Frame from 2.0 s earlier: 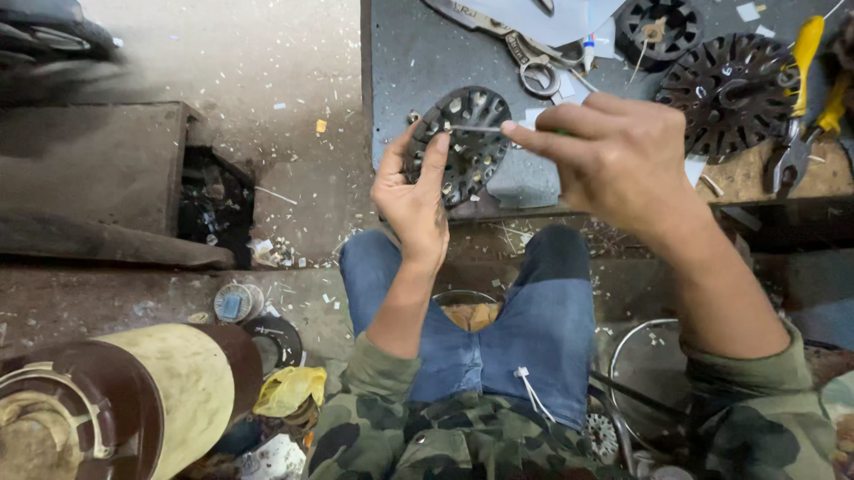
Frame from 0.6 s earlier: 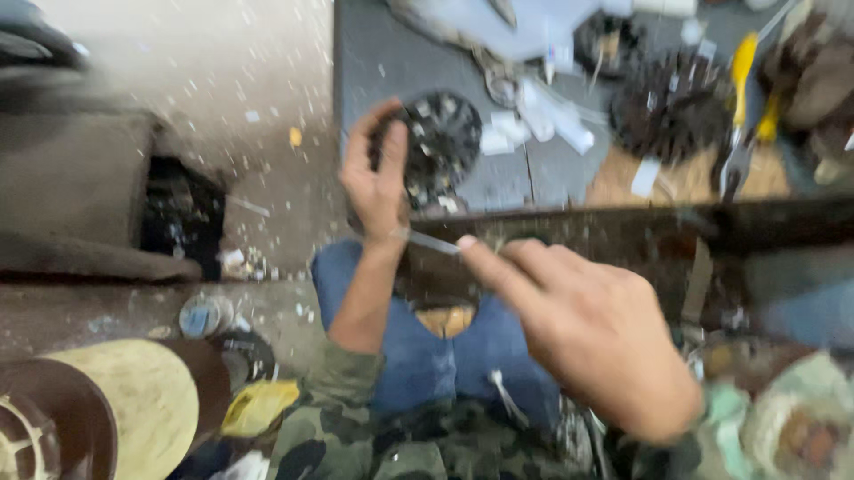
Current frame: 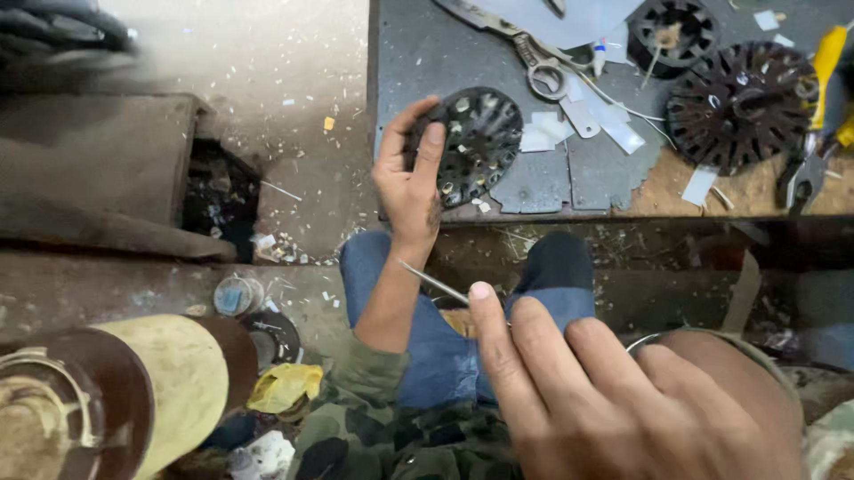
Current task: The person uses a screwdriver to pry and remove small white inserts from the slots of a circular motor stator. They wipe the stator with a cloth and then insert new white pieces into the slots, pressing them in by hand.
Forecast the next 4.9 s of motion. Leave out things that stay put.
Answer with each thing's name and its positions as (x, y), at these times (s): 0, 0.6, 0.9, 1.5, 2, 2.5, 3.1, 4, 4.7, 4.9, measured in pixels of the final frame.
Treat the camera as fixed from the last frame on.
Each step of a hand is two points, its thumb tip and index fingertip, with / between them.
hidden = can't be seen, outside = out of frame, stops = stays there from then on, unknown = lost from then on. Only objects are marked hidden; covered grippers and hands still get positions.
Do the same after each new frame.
black slotted circular motor stator: (463, 145) (468, 132) (470, 133) (468, 128) (453, 153) (457, 137) (462, 135) (466, 148) (477, 150) (476, 150)
green-handled screwdriver: (483, 308) (530, 170) (515, 153) (492, 137) (483, 150) (468, 157) (464, 174) (532, 153) (551, 142) (553, 120)
left hand: (432, 128)/(425, 103) (438, 123)/(458, 82) (440, 123)/(458, 83) (438, 122)/(444, 75) (427, 126)/(432, 78) (437, 134)/(437, 96) (440, 133)/(440, 98) (422, 143)/(434, 106) (452, 124)/(465, 83) (450, 129)/(469, 92)
right hand: (516, 349)/(481, 277) (532, 198)/(523, 150) (520, 181)/(509, 135) (502, 196)/(487, 126) (487, 169)/(471, 128) (489, 212)/(475, 148) (469, 218)/(458, 148) (539, 170)/(517, 136) (571, 172)/(537, 135) (590, 152)/(545, 119)

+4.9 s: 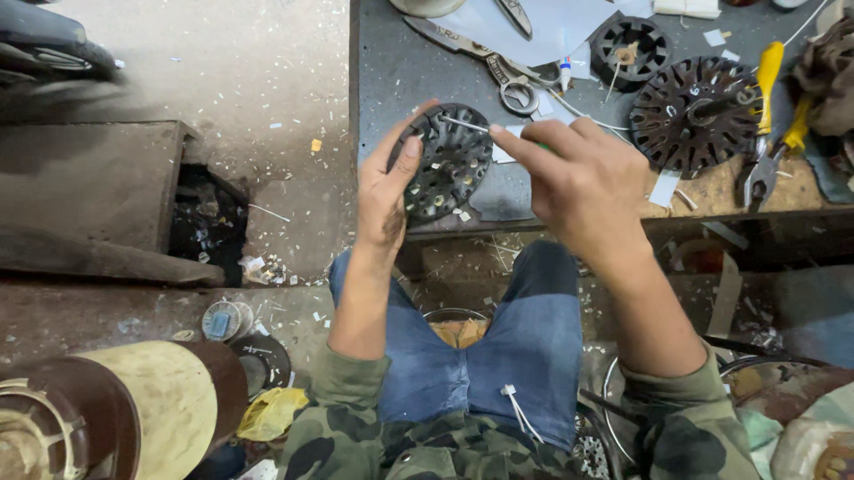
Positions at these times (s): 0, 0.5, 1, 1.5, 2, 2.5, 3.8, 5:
green-handled screwdriver: (507, 135) (516, 202) (482, 184) (469, 175) (449, 178) (440, 192) (471, 157) (488, 168)
left hand: (416, 143)/(432, 111) (427, 174)/(404, 141) (424, 151)/(419, 120) (419, 159)/(393, 120) (415, 160)/(403, 125) (427, 163)/(418, 127) (426, 167)/(415, 137) (423, 170)/(404, 136)
right hand: (540, 163)/(500, 134) (522, 217)/(517, 187) (486, 203)/(477, 169) (474, 201)/(456, 156) (473, 214)/(434, 168) (456, 244)/(437, 180) (504, 173)/(462, 151) (511, 187)/(475, 156)

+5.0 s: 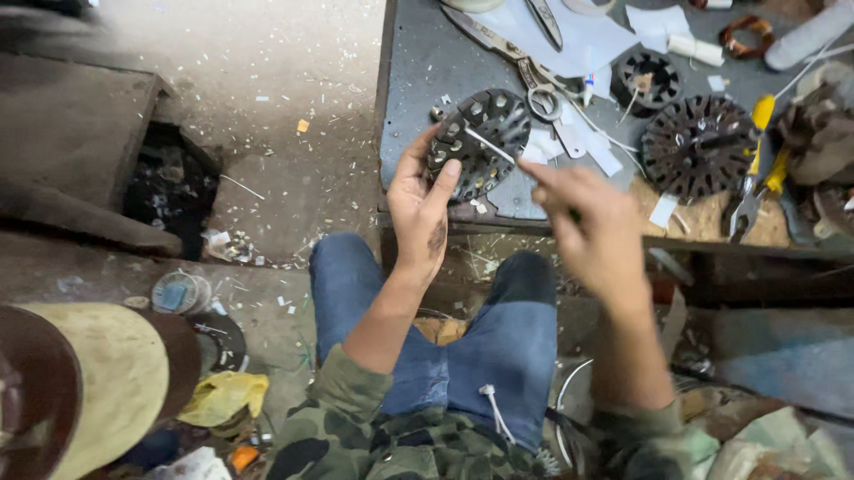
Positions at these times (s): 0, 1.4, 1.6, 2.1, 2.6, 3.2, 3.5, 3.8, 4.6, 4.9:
green-handled screwdriver: (528, 171) (485, 211) (479, 209) (479, 201) (483, 211) (508, 194) (505, 191) (500, 186) (527, 217) (525, 217)
left hand: (455, 163)/(440, 127) (438, 161)/(439, 131) (438, 161)/(438, 133) (434, 158)/(442, 130) (436, 156)/(439, 134) (458, 147)/(453, 118) (463, 151)/(461, 120) (463, 155)/(452, 110) (453, 158)/(456, 126) (471, 165)/(452, 130)
right hand: (546, 193)/(519, 156) (479, 230)/(489, 187) (477, 237)/(485, 194) (482, 231)/(481, 184) (481, 232)/(483, 185) (510, 216)/(509, 176) (507, 212)/(505, 175) (506, 219)/(499, 172) (526, 238)/(529, 202) (522, 238)/(522, 200)

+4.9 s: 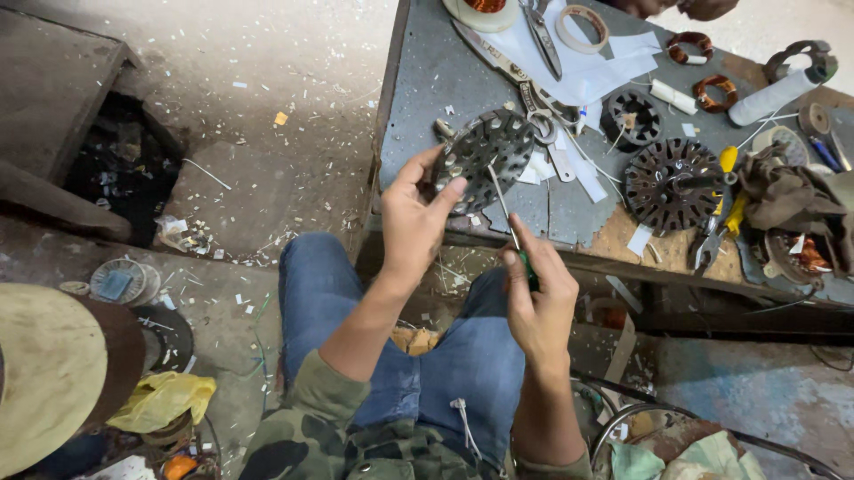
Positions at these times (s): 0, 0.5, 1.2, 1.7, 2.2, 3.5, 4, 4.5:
green-handled screwdriver: (514, 232) (498, 210) (515, 207) (504, 199) (503, 199) (507, 219) (553, 161) (535, 160)
left hand: (468, 175)/(452, 138) (466, 170)/(458, 137) (454, 166)/(459, 129) (447, 149)/(462, 124) (446, 158)/(462, 135) (468, 170)/(462, 137) stops
right hand: (508, 252)/(514, 215) (504, 231)/(498, 197) (522, 228)/(519, 194) (510, 221)/(507, 191) (510, 222)/(507, 191) (510, 240)/(508, 206) (582, 158)/(538, 146) (545, 172)/(533, 159)

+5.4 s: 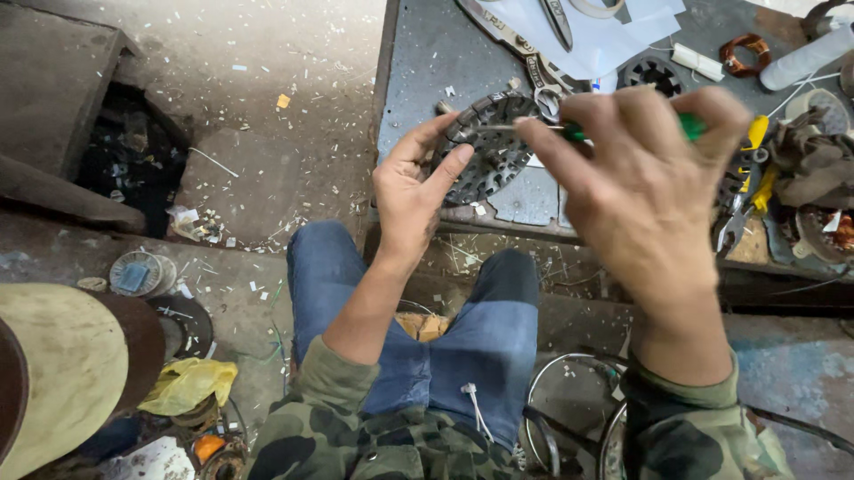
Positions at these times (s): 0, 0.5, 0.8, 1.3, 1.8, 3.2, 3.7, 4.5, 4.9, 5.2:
green-handled screwdriver: (550, 128) (559, 203) (539, 198) (505, 195) (492, 190) (489, 191) (488, 191) (490, 191) (482, 185) (491, 210)
left hand: (466, 153)/(454, 117) (478, 163)/(465, 126) (483, 156)/(475, 123) (479, 160)/(469, 120) (477, 155)/(469, 123) (486, 155)/(467, 120) (479, 155)/(467, 124) (478, 155)/(461, 124) (474, 156)/(459, 125) (471, 158)/(451, 118)
right hand: (585, 123)/(537, 129) (568, 218)/(568, 195) (545, 213)/(546, 186) (507, 240)/(504, 190) (497, 256)/(500, 180) (481, 247)/(497, 179) (472, 249)/(489, 182) (480, 244)/(500, 177) (478, 238)/(493, 181) (489, 236)/(500, 198)

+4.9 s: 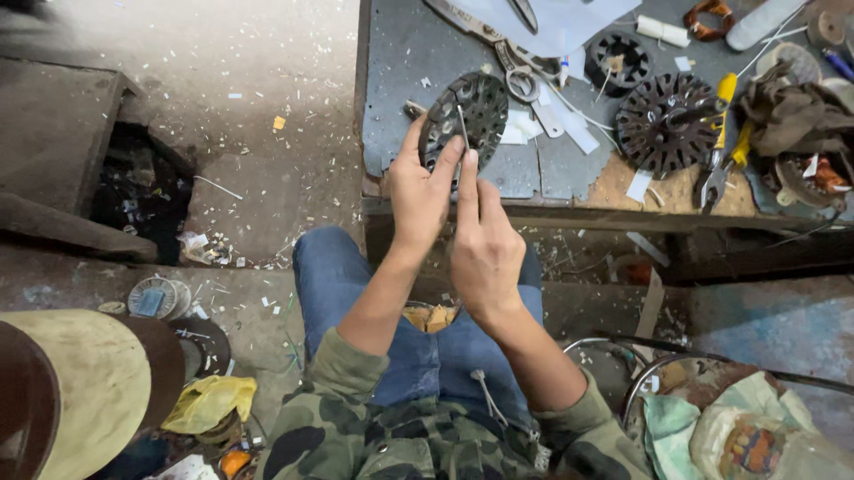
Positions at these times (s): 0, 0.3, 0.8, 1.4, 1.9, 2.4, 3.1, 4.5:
green-handled screwdriver: (470, 163) (482, 185) (489, 176) (490, 177) (486, 182) (487, 180) (504, 165) (461, 181)
left hand: (460, 137)/(442, 110) (456, 139)/(434, 104) (454, 138)/(430, 106) (451, 145)/(432, 111) (449, 142)/(423, 108) (447, 143)/(417, 106) (449, 143)/(425, 98) (427, 138)/(432, 105)
right hand: (474, 214)/(479, 156) (484, 211)/(488, 172) (493, 191)/(482, 161) (492, 202)/(483, 162) (488, 205)/(481, 169) (494, 204)/(486, 172) (517, 187)/(500, 155) (453, 214)/(465, 162)

